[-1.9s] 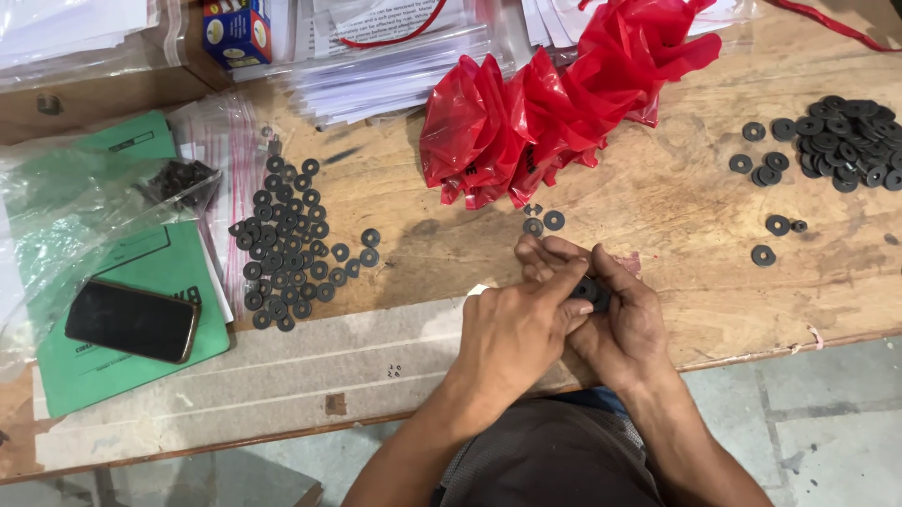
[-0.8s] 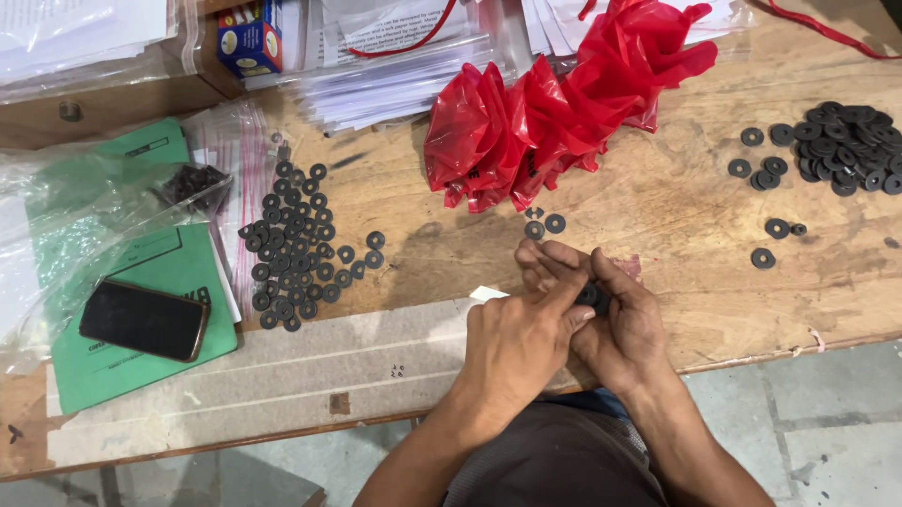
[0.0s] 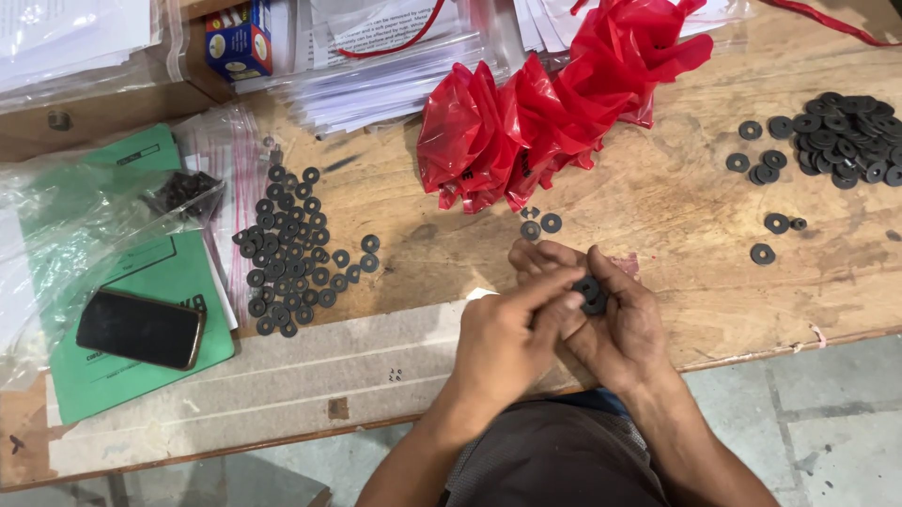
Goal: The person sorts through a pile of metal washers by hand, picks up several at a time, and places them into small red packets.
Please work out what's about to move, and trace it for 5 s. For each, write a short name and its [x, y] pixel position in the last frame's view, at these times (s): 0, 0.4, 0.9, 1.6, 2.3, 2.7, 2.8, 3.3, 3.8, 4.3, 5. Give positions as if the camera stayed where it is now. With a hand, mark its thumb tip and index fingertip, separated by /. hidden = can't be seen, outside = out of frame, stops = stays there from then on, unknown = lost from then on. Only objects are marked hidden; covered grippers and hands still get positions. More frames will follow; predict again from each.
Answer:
handful of black metal washers: [589, 294] [589, 301] [586, 298] [584, 300] [546, 303] [483, 311] [486, 304] [539, 297] [568, 285] [583, 287] [623, 271]
left hand: [566, 289]/[570, 272] [583, 305]/[570, 286] [520, 285]/[542, 313] [586, 307]/[573, 293] [555, 291]/[547, 291] [463, 270]/[492, 293] [461, 264]/[493, 290] [515, 270]/[540, 261] [543, 257]/[594, 244] [534, 226]/[565, 201] [469, 132]/[452, 114]
right hand: [599, 247]/[543, 246] [605, 246]/[539, 251] [602, 243]/[540, 248] [603, 244]/[533, 249] [598, 242]/[537, 246] [603, 241]/[546, 245] [604, 242]/[547, 246] [563, 284]/[531, 267] [635, 249]/[595, 230] [604, 243]/[570, 233] [646, 236]/[616, 224]

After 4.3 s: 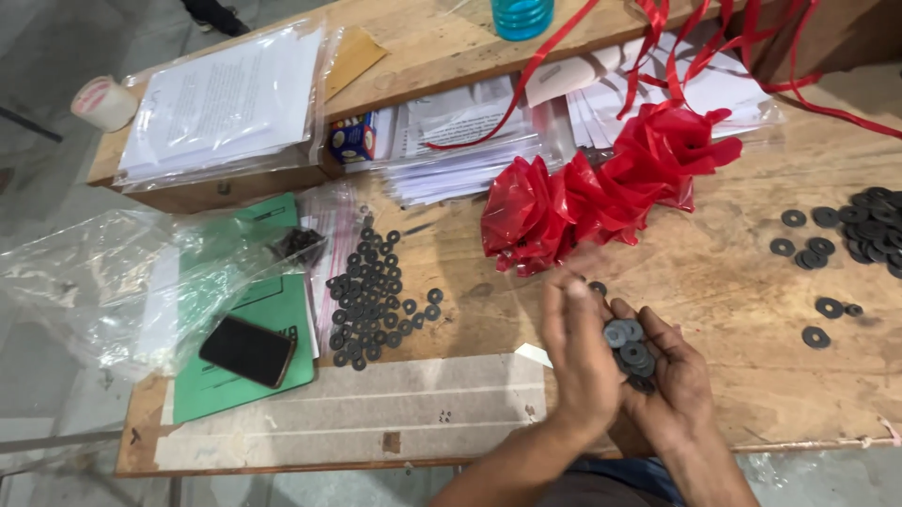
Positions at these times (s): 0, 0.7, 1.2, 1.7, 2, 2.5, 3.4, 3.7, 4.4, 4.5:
handful of black metal washers: [630, 352] [673, 343] [665, 343] [709, 350] [741, 375] [790, 392] [716, 353] [708, 324] [679, 294] [674, 293]
small red plastic packet: [509, 217] [518, 204] [509, 208] [522, 215] [625, 291] [664, 345] [635, 339] [631, 331] [625, 315] [624, 316]
left hand: [572, 279]/[601, 261] [529, 206]/[517, 191] [497, 204]/[494, 172] [499, 191]/[493, 163] [589, 255]/[595, 225] [669, 322]/[671, 299] [650, 368]/[603, 290] [636, 354]/[601, 293] [627, 340]/[619, 322] [621, 346]/[622, 318]
right hand: [652, 312]/[619, 300] [696, 310]/[665, 296] [691, 312]/[663, 298] [714, 312]/[704, 321] [742, 334]/[739, 350] [801, 342]/[789, 362] [741, 300]/[715, 323] [741, 279]/[711, 301] [703, 250]/[680, 274] [703, 248]/[679, 273]

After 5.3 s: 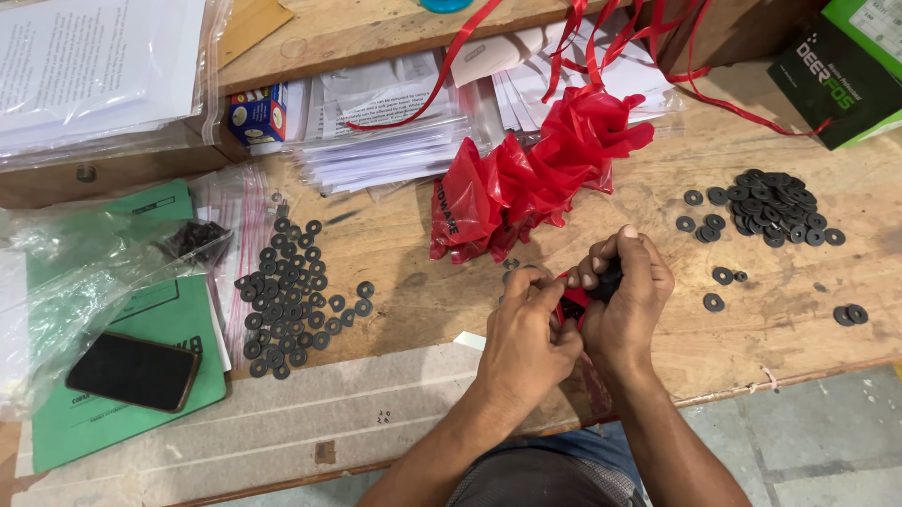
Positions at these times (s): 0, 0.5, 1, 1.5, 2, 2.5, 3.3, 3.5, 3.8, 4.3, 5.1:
handful of black metal washers: [607, 279] [599, 286] [565, 301] [579, 320] [581, 304] [583, 291] hidden hidden hidden hidden hidden
small red plastic packet: [571, 301] [569, 297] [573, 296] [583, 315] [601, 294] [588, 299] [603, 281] [615, 279] [627, 292] [630, 289] [635, 282]
left hand: [569, 331]/[564, 283] [567, 331]/[559, 283] [559, 318]/[547, 276] [571, 356]/[571, 305] [550, 305]/[551, 293] [580, 346]/[569, 256] [589, 262]/[591, 267] [615, 284]/[596, 253] [604, 283]/[587, 258] [580, 305]/[611, 283] [585, 275]/[617, 257]
right hand: [631, 232]/[610, 257] [621, 237]/[602, 264] [664, 241]/[632, 253] [640, 318]/[589, 290] [668, 303]/[654, 285] [614, 324]/[591, 271] [637, 281]/[632, 261] [652, 264]/[635, 263] [665, 302]/[696, 243] [668, 340]/[657, 303] [687, 289]/[679, 270]

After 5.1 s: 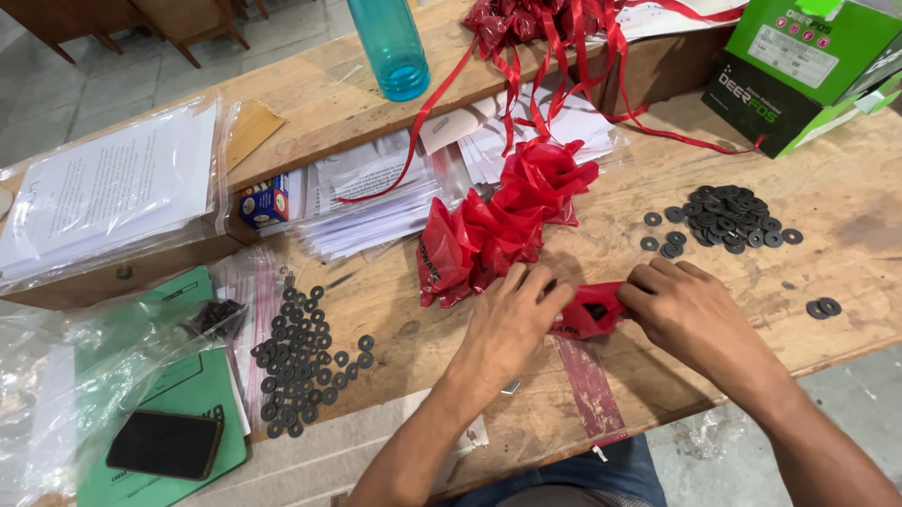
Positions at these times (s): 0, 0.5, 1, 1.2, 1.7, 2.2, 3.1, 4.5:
small red plastic packet: [589, 310] [584, 310] [582, 325] [586, 326] [586, 329] [582, 325] [585, 327] [588, 338]
left hand: [542, 310]/[567, 289] [540, 320]/[552, 304] [544, 334]/[532, 327] [552, 320]/[532, 289] [564, 331]/[552, 307] [556, 327]/[551, 319] [540, 307]/[544, 307] [555, 321]/[549, 314]
right hand: [639, 310]/[627, 294] [634, 330]/[625, 308] [623, 331]/[631, 318] [616, 335]/[629, 303] [607, 353]/[617, 313] [611, 339]/[619, 325] [643, 318]/[645, 314] [628, 320]/[629, 315]

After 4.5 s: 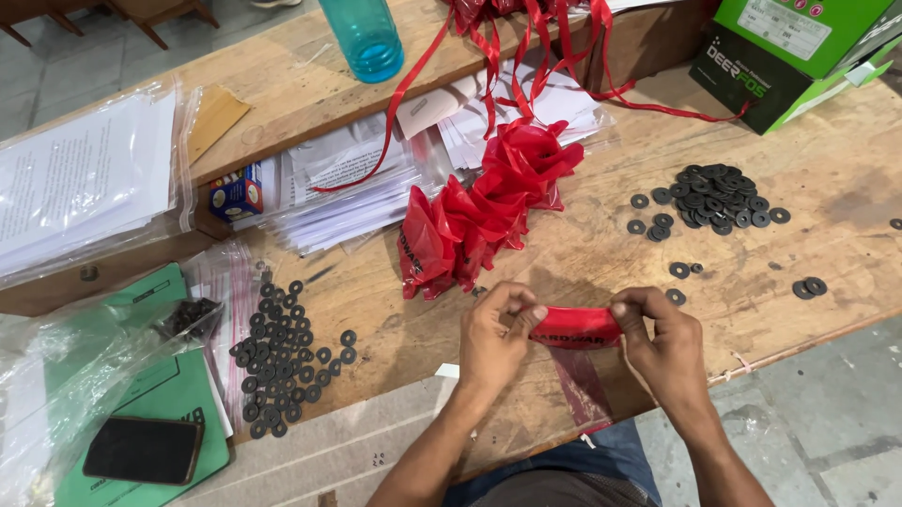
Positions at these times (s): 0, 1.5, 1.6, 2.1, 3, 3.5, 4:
left hand: [541, 309]/[536, 302] [552, 319]/[537, 326] [552, 314]/[534, 324] [563, 312]/[548, 313] [566, 319]/[556, 301] [557, 312]/[549, 301] [561, 319]/[543, 322]
right hand: [616, 306]/[617, 301] [604, 317]/[610, 313] [603, 315]/[612, 314] [594, 331]/[597, 290] [619, 306]/[600, 305] [594, 316]/[596, 305] [604, 313]/[609, 313]

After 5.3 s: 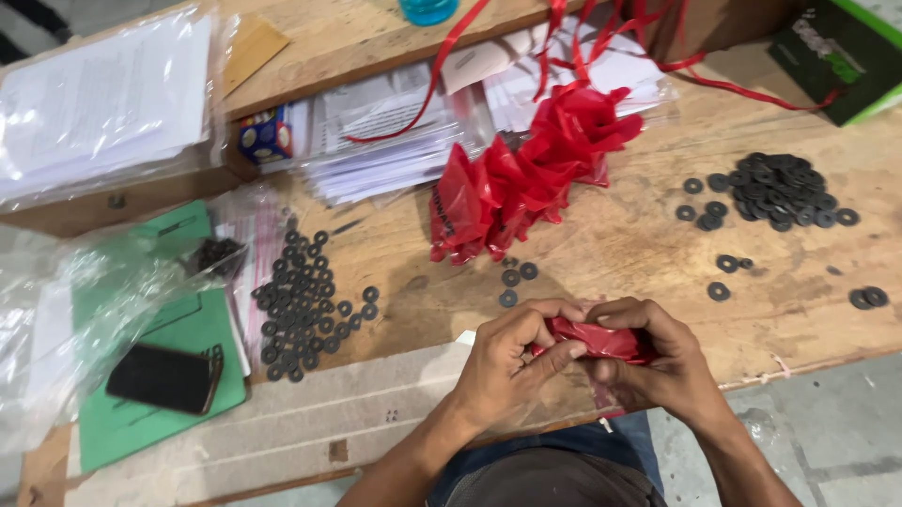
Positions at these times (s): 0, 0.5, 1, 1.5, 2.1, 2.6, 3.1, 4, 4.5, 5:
small red plastic packet: [595, 339] [512, 357] [466, 360] [481, 347] [439, 357] [437, 361] [442, 365] [443, 349] [464, 327] [476, 326]
left hand: [579, 346]/[541, 352] [482, 351]/[463, 344] [446, 383]/[441, 338] [466, 368]/[454, 344] [430, 362]/[406, 373] [426, 361]/[404, 376] [441, 376]/[427, 334] [450, 375]/[412, 328] [454, 349]/[442, 339] [465, 346]/[443, 352]
right hand: [597, 365]/[608, 325] [553, 355]/[543, 331] [499, 373]/[486, 335] [500, 360]/[492, 323] [461, 386]/[440, 347] [458, 367]/[453, 353] [462, 369]/[448, 348] [466, 344]/[442, 324] [483, 353]/[462, 313] [492, 348]/[496, 337]

